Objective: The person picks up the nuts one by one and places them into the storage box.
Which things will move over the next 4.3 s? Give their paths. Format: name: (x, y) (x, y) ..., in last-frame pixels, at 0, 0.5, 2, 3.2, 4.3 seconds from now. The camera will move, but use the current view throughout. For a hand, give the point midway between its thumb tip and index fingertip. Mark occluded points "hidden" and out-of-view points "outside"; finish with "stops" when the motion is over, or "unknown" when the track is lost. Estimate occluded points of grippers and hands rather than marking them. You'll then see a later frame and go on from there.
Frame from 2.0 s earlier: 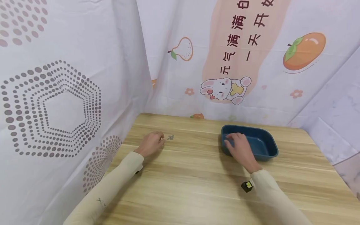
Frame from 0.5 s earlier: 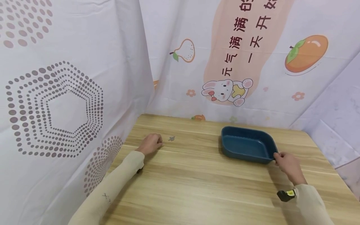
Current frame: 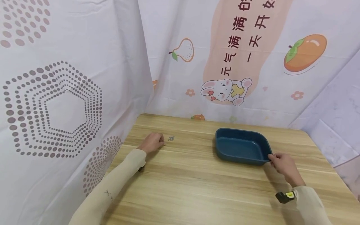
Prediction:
left hand: (162, 144) (166, 143) (163, 143) (164, 141) (173, 141)

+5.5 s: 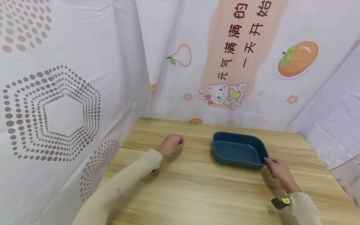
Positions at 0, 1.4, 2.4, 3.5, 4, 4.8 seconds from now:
small metal nut: (183, 144) (198, 146) (206, 145) (217, 149) (218, 150) hidden
left hand: (182, 145) (196, 147) (205, 147) (216, 151) stops

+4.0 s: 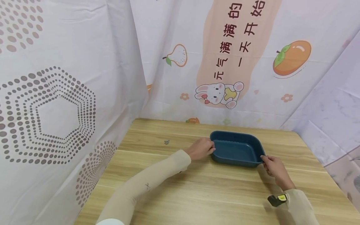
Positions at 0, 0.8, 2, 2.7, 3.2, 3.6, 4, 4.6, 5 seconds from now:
left hand: (214, 151) (213, 151) (174, 144) (165, 145) stops

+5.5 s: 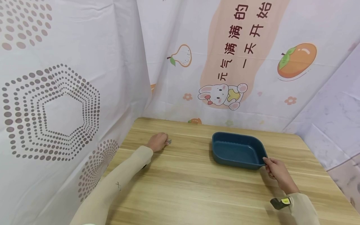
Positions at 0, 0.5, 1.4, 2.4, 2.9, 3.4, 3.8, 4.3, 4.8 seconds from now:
small metal nut: hidden hidden hidden (168, 142) (170, 143) (173, 142) (177, 142) (182, 142) (187, 142)
left hand: (166, 145) (165, 145) (162, 146) (165, 144) (167, 143) (171, 143) (175, 142) (179, 143) (184, 143)

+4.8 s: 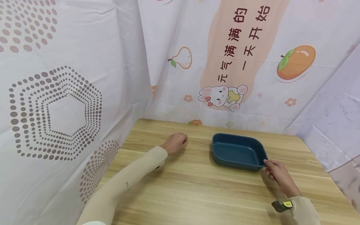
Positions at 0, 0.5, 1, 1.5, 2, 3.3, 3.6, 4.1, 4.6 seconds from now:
small metal nut: (187, 142) (191, 143) (195, 144) (198, 144) (201, 144) (208, 146) (209, 146) (211, 148) (214, 148)
left hand: (185, 144) (189, 144) (193, 145) (197, 145) (200, 146) (207, 148) (208, 148) (210, 149) (214, 150)

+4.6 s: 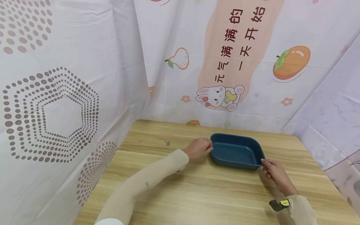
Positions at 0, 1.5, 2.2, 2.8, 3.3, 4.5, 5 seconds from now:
left hand: (211, 150) (210, 151) (191, 148) (174, 144) (167, 147) stops

